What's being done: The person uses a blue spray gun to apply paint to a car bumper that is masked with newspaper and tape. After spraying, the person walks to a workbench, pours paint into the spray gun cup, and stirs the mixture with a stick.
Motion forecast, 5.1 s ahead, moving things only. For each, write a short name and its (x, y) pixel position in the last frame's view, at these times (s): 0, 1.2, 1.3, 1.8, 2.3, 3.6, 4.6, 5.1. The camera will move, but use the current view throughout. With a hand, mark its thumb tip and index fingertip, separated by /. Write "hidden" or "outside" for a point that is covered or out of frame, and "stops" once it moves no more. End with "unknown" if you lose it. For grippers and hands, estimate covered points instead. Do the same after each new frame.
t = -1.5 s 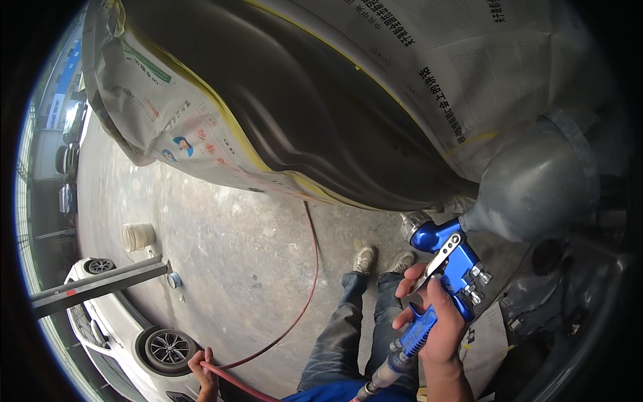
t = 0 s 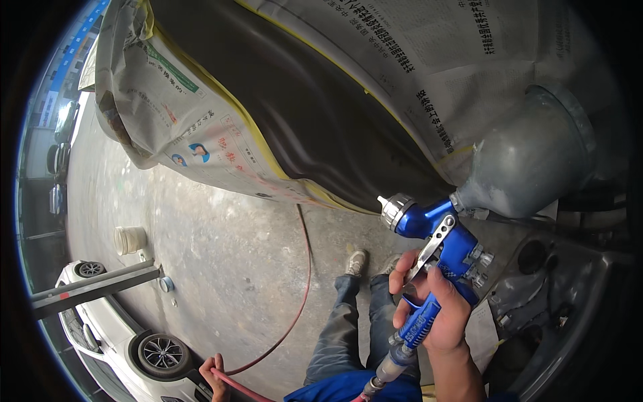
blue spray gun with grey cup: (450, 231) (463, 240) (464, 239) (468, 231) (470, 225) (467, 218) (459, 213) (457, 203)
red air hose: (297, 317) (316, 306) (318, 306) (334, 302) (334, 310) (331, 304) (332, 304) (323, 304)
left hand: (217, 354)/(215, 372) (259, 352)/(250, 368) (268, 353)/(258, 368) (307, 350)/(293, 361) (285, 354)/(273, 367) (274, 356)/(266, 370) (260, 359)/(258, 367) (244, 359)/(241, 361)
right hand: (433, 267)/(409, 256) (456, 255)/(443, 258) (458, 254)/(447, 255) (458, 240)/(453, 243) (460, 234)/(455, 239) (460, 231)/(450, 236) (450, 233)/(438, 235) (450, 222)/(434, 228)

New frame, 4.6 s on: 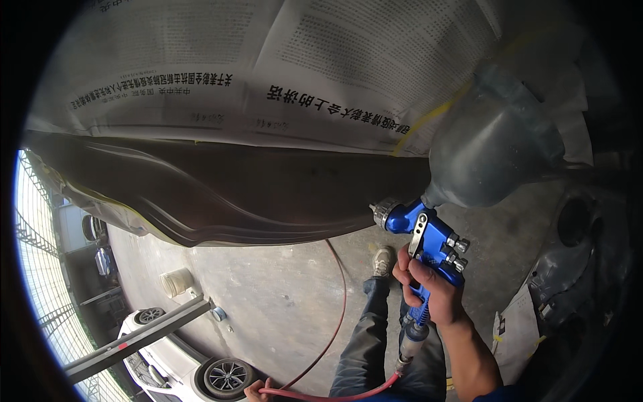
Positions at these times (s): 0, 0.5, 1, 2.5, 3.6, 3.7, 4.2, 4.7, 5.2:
blue spray gun with grey cup: (427, 223) (407, 216) (451, 209) (484, 218) (431, 347) (435, 347) (483, 292) (462, 273) (375, 267)
red air hose: (341, 322) (338, 319) (342, 320) (354, 317) (328, 318) (330, 318) (339, 319) (339, 314) (324, 320)
left hand: (268, 382)/(271, 387) (262, 380)/(263, 381) (276, 380)/(282, 384) (309, 371)/(303, 376) (251, 346)/(245, 351) (252, 348)/(248, 350) (280, 371)/(273, 370) (285, 378)/(278, 370) (260, 372)/(268, 366)
right hand: (411, 258)/(398, 260) (390, 255)/(378, 259) (438, 233)/(428, 238) (470, 230)/(467, 225) (413, 370)/(407, 345) (415, 373)/(409, 347) (479, 322)/(460, 304) (452, 321)/(437, 296) (357, 301)/(358, 281)

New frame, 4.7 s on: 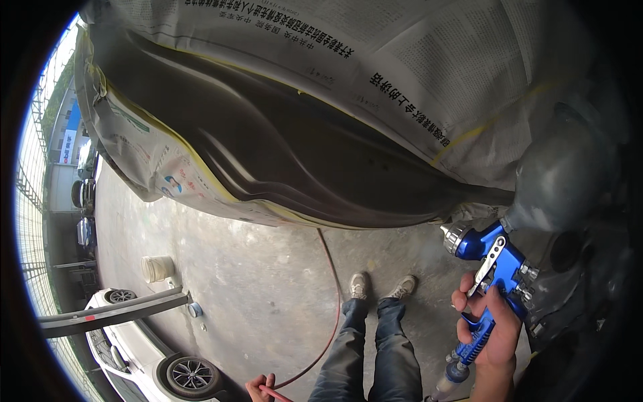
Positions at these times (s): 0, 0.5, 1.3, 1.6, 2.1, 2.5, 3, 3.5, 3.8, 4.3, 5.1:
blue spray gun with grey cup: (499, 246) (459, 215) (370, 212) (389, 254) (377, 288) (355, 280) (371, 335) (372, 324) (370, 325) (381, 335) (328, 289)
red air hose: (337, 322) (325, 324) (311, 325) (310, 326) (311, 324) (298, 329) (219, 310) (219, 310) (219, 310) (219, 310) (302, 299)
left hand: (270, 382)/(262, 373) (245, 371)/(252, 367) (215, 348)/(218, 364) (210, 346)/(213, 361) (210, 348)/(216, 355) (223, 367)/(218, 361) (288, 399)/(306, 392) (289, 397)/(309, 391) (282, 398)/(305, 390) (281, 401)/(308, 393) outside/(259, 394)
right hand: (494, 285)/(476, 272) (441, 248)/(434, 238) (343, 283)/(338, 247) (352, 299)/(352, 271) (343, 320)/(338, 306) (303, 337)/(322, 274) (300, 371)/(308, 335) (296, 365)/(301, 332) (292, 361)/(306, 322) (296, 373)/(306, 334) (293, 324)/(296, 300)

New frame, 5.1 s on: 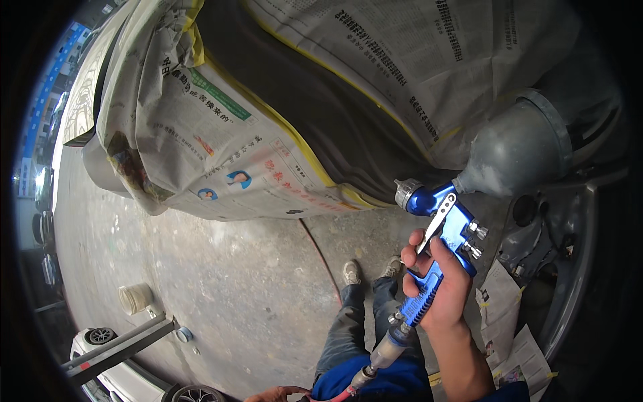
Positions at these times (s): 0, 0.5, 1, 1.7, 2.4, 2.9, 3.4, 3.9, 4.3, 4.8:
blue spray gun with grey cup: (452, 208) (444, 247) (467, 207) (446, 187) (460, 208) (461, 204) (468, 204) (456, 227) (464, 230) (442, 243)
red air hose: (334, 281) (334, 310) (335, 309) (341, 306) (349, 302) (357, 299) (385, 337) (354, 302) (356, 304) (343, 302)
left hand: outside/(309, 391) outside/(289, 396) (285, 394)/(284, 390) (287, 382)/(281, 385) (306, 373)/(298, 381) (329, 371)/(323, 376) (345, 365)/(338, 374) (332, 392)/(324, 389) (314, 388)/(310, 387) (300, 397)/(295, 397)
right hand: (438, 236)/(425, 229) (424, 270)/(411, 268) (451, 230)/(440, 221) (432, 213)/(419, 200) (447, 219)/(443, 217) (453, 216)/(449, 214) (459, 214)/(458, 214) (454, 247)/(442, 242) (454, 241)/(451, 240) (435, 269)/(423, 265)

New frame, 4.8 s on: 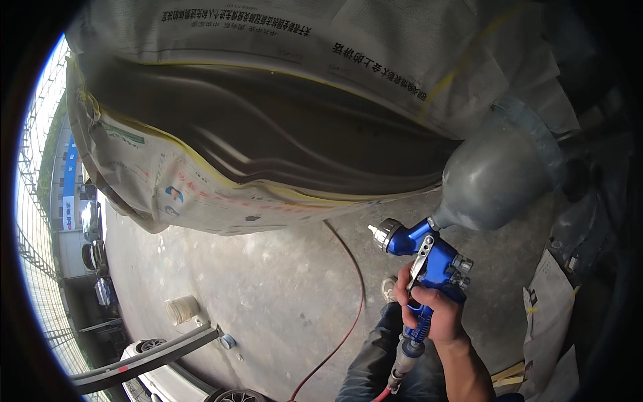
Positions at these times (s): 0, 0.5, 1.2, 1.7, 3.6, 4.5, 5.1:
blue spray gun with grey cup: (433, 247) (482, 224) (495, 200) (492, 207) (469, 238) (468, 215) (526, 307)
red air hose: (360, 312) (376, 315) (424, 335) (414, 340) (364, 320) (357, 322) (325, 306)
left hand: outside (338, 388)/(334, 391) (389, 363)/(384, 366) (375, 359)/(366, 364) (309, 387)/(302, 397) (306, 385)/(309, 396) (310, 386)/(302, 390)
right hand: (415, 290)/(404, 282) (471, 246)/(467, 234) (487, 214)/(483, 208) (485, 222)/(483, 209) (456, 279)/(448, 260) (452, 270)/(447, 226) (499, 327)/(501, 313)

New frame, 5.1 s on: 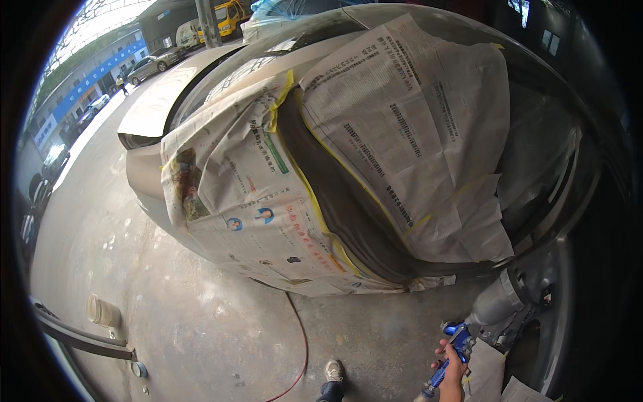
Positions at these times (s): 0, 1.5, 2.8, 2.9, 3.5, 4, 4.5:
blue spray gun with grey cup: (463, 334) (479, 356) (442, 330) (441, 325) (427, 302) (433, 296) (442, 296)
red air hose: (306, 347) outside (334, 383) (339, 381) (370, 387) (368, 388) (370, 373)
left hand: outside outside outside outside (354, 391)/(346, 396) (359, 388)/(350, 394) (358, 383)/(350, 391)
right hand: (447, 347)/(446, 341) (469, 364)/(463, 361) (441, 336)/(432, 334) (437, 330)/(430, 329) (423, 307)/(419, 307) (429, 302)/(425, 302) (435, 300)/(433, 299)

